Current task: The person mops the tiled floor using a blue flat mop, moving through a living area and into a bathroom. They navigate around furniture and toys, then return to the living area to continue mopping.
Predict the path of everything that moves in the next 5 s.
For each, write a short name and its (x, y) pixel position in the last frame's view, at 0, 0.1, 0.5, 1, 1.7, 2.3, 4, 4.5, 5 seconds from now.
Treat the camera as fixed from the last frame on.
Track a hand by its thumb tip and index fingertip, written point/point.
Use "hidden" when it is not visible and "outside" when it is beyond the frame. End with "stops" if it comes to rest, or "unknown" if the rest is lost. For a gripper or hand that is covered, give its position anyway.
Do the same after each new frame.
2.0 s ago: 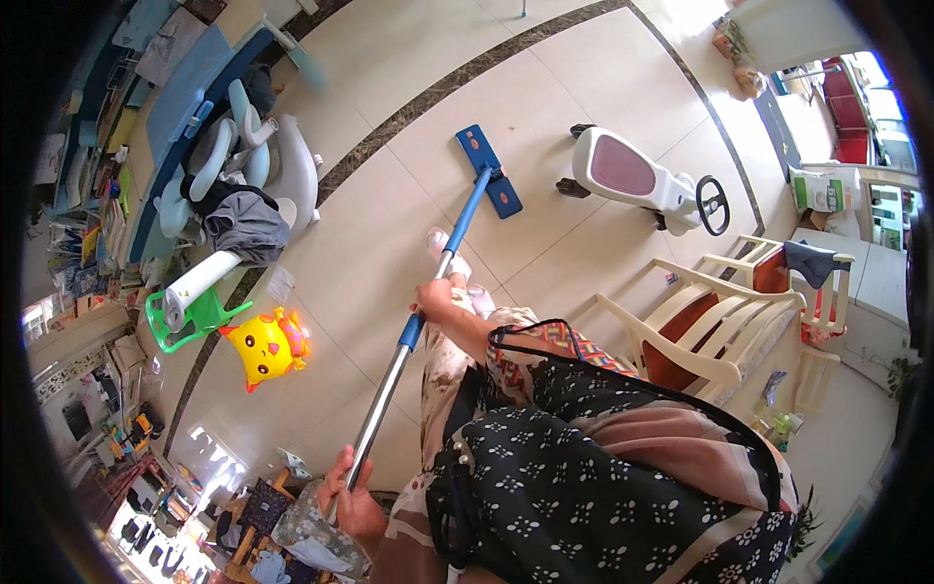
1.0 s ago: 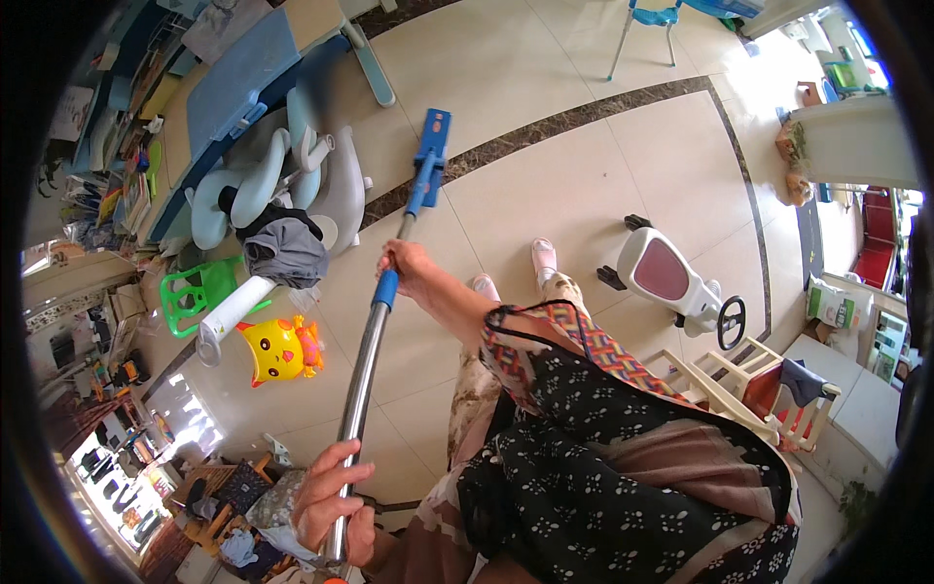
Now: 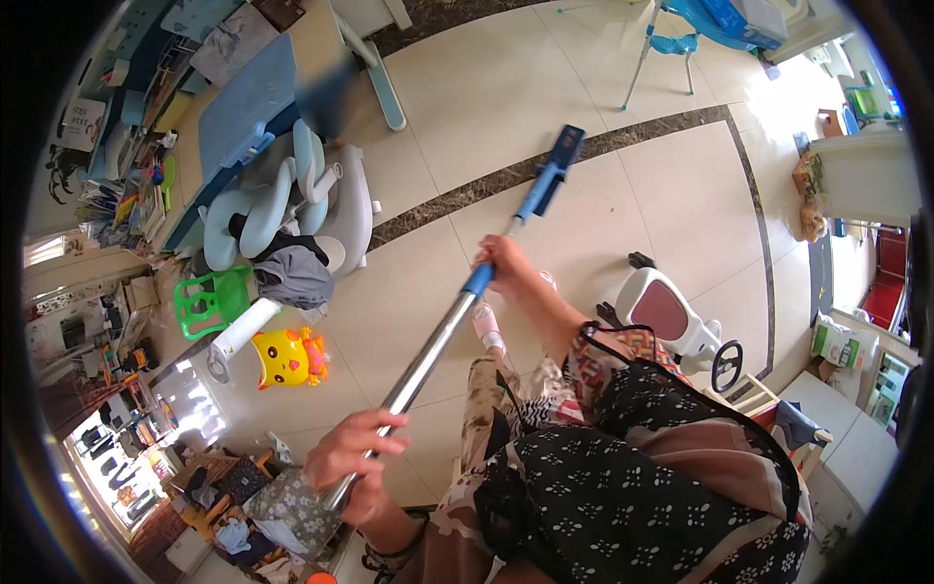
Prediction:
blue flat mop with metal handle: (477, 280) (448, 277) (413, 190) (456, 236) (352, 214) (356, 243) (566, 320) (550, 313) (691, 217)
left hand: (384, 473)/(380, 460) (381, 490)/(376, 473) (424, 301)/(406, 310) (296, 360)/(296, 347) (323, 358)/(312, 350) (243, 379)/(241, 380) (479, 463)/(472, 433) (460, 453)/(457, 424) (681, 299)/(671, 271)
right hand: (480, 239)/(487, 242) (449, 235)/(454, 237) (398, 177)/(401, 176) (464, 216)/(468, 219) (358, 195)/(363, 199) (376, 215)/(376, 219) (555, 288)/(560, 288) (551, 278)/(559, 283) (671, 203)/(671, 210)

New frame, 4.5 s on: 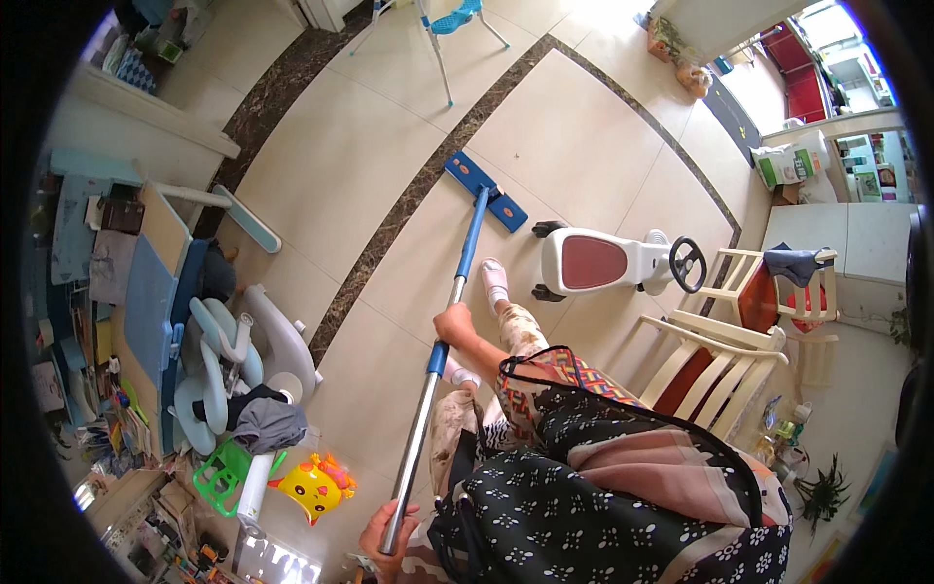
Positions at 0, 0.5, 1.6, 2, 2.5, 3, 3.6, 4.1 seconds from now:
blue flat mop with metal handle: (438, 358) (533, 179) (565, 72) (604, 5) (664, 3) outside outside outside
left hand: (410, 519)/(391, 498) (525, 288)/(505, 265) (516, 95)/(507, 91) outside outside outside outside outside
right hand: (439, 317)/(452, 316) (522, 171)/(527, 176) (548, 73)/(548, 77) (584, 25)/(583, 28) (649, 20)/(647, 22) outside outside outside

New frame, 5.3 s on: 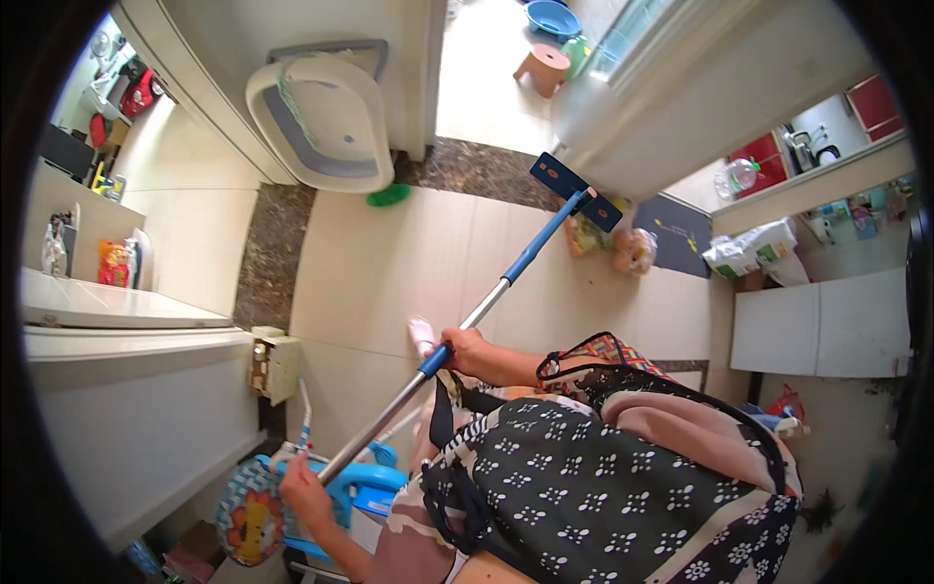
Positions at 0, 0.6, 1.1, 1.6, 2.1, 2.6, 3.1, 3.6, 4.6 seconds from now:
blue flat mop with metal handle: (435, 361) (448, 169) (482, 82) (525, 32) (531, 4) outside outside outside outside
left hand: (302, 456)/(303, 448) (412, 239)/(406, 238) (471, 117)/(465, 112) (534, 56)/(530, 50) (548, 11)/(543, 10) outside outside outside outside
right hand: (445, 332)/(444, 335) (435, 188)/(438, 189) (463, 109)/(463, 112) (509, 50)/(511, 51) (518, 21)/(518, 24) outside outside outside outside

